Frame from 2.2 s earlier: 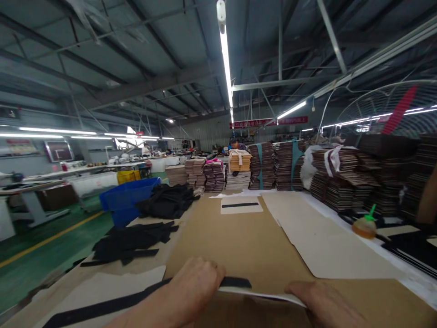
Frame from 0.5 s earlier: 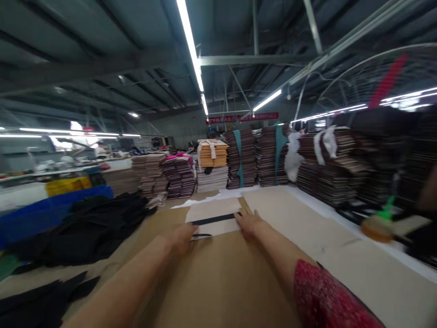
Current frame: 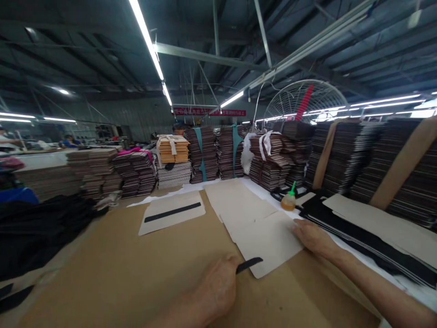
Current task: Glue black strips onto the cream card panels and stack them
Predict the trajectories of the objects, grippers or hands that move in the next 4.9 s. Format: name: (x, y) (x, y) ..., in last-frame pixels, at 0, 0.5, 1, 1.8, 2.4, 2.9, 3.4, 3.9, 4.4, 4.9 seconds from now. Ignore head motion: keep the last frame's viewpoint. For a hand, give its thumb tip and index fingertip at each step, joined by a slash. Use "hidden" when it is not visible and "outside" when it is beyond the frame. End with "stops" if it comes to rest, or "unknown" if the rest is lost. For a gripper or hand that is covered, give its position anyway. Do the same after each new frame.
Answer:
cream card panel: (270, 242) (273, 261) outside outside stops
black strip: (244, 266) (257, 296) outside hidden hidden outside outside outside outside outside
black strip: (244, 266) (257, 296) outside hidden hidden outside outside outside outside hidden
left hand: (229, 279)/(242, 265) (238, 323)/(249, 287) unknown
right hand: (292, 225)/(292, 224) (303, 246)/(303, 244) outside unknown

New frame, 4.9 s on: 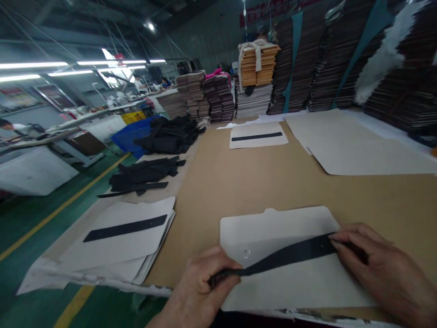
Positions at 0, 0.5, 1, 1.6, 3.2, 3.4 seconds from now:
cream card panel: (287, 258) (287, 258) (287, 258) (287, 258) (278, 226) (269, 148)
black strip: (287, 255) (283, 248) (283, 248) (286, 247) (275, 225) (273, 146)
black strip: (217, 278) (226, 240) (226, 239) hidden (244, 223) hidden
left hand: (238, 272)/(242, 274) (232, 251)/(234, 251) (231, 250)/(233, 251) (230, 253)/(240, 250) (218, 217)/(232, 219) (214, 154)/(231, 153)

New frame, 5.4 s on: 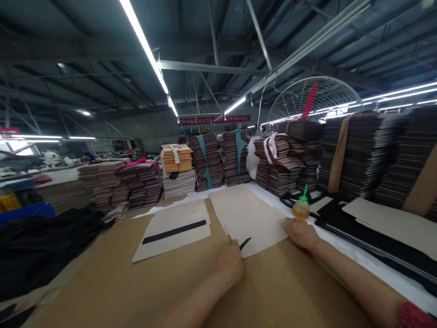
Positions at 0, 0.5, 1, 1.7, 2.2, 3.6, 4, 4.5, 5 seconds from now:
cream card panel: (256, 230) (272, 270) outside hidden hidden hidden hidden hidden hidden
black strip: (244, 244) (244, 299) hidden hidden hidden outside outside outside outside
left hand: (243, 259)/(241, 246) (229, 325)/(240, 296) unknown

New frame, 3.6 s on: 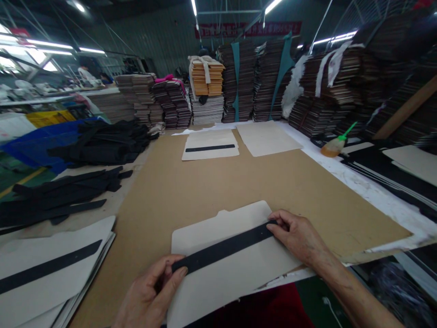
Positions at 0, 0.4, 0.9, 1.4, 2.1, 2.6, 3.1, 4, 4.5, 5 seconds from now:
left hand: (185, 268)/(183, 262) (184, 267)/(183, 260) (185, 267)/(185, 261) (184, 298)/(189, 295) (183, 267)/(183, 277) (183, 266)/(182, 276) (182, 267)/(181, 271) (194, 284)/(213, 251) unknown
right hand: (270, 225)/(268, 222) (269, 224)/(268, 222) (270, 225)/(268, 223) (270, 230)/(270, 228) (273, 230)/(273, 228) (273, 230)/(273, 228) (271, 229)/(271, 229) (283, 246)/(257, 230) unknown

